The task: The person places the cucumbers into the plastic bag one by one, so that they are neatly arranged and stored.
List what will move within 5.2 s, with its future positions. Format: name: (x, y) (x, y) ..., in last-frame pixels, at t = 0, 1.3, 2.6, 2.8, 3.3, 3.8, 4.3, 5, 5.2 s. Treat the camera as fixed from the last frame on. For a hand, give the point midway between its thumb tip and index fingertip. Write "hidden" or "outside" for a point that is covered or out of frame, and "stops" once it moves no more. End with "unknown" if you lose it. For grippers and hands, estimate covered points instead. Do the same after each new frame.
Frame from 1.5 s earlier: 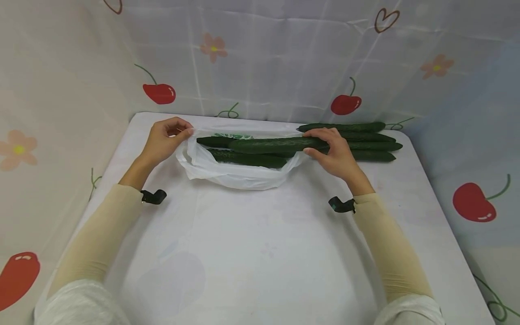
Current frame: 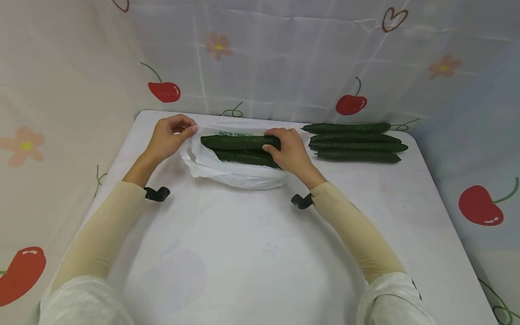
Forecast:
right hand: (266, 141) (320, 143) (385, 156) (383, 158) (382, 158) (382, 162) (385, 161) (392, 156) (387, 154)

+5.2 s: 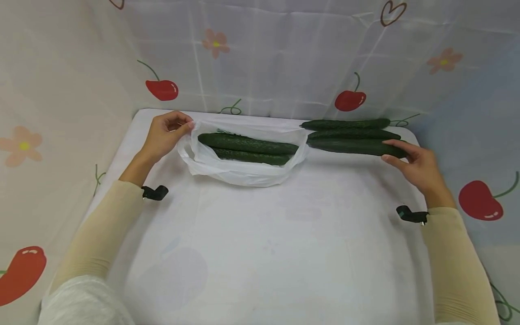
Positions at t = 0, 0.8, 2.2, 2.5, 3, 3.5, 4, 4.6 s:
dark green cucumber: (357, 146) (339, 144) (301, 139) (293, 137) (277, 139) (267, 142) (255, 148) (238, 154)
right hand: (387, 150) (366, 145) (327, 137) (318, 136) (304, 136) (291, 137) (275, 143) (257, 150)

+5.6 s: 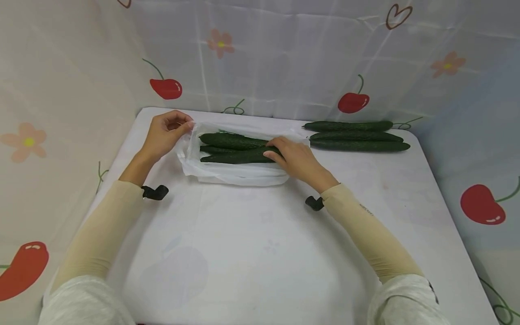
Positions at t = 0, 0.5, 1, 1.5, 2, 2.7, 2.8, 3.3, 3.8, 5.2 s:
dark green cucumber: (244, 156) (250, 161) stops
right hand: (269, 152) (276, 162) (289, 162) (323, 152) (368, 145) (388, 141) (386, 142) (381, 147) (376, 147) (381, 147)

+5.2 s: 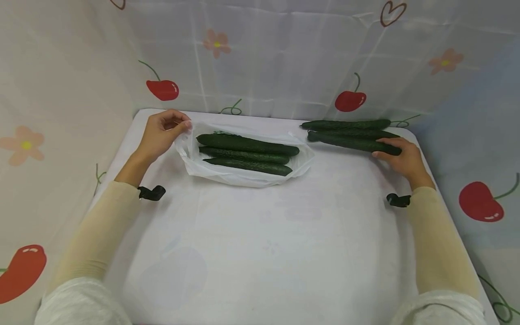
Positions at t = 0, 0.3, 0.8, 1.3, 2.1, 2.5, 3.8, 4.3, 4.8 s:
dark green cucumber: (354, 143) (356, 142) (355, 143) (353, 150) (323, 150) (297, 152) (248, 151) stops
right hand: (378, 146) (380, 146) (380, 148) (378, 154) (353, 155) (328, 153) (264, 153) (265, 156) (293, 154)

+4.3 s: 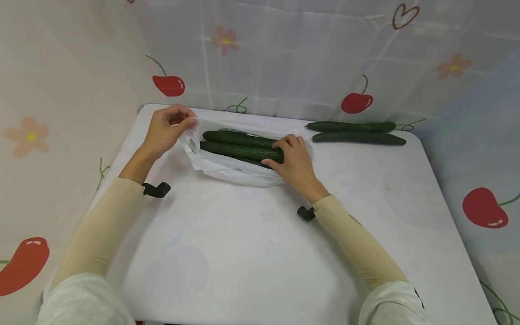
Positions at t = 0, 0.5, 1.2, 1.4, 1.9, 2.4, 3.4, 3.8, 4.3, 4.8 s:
right hand: (271, 156) (298, 155) (374, 142) (383, 140) (387, 138) (380, 135) (379, 143) (381, 147) stops

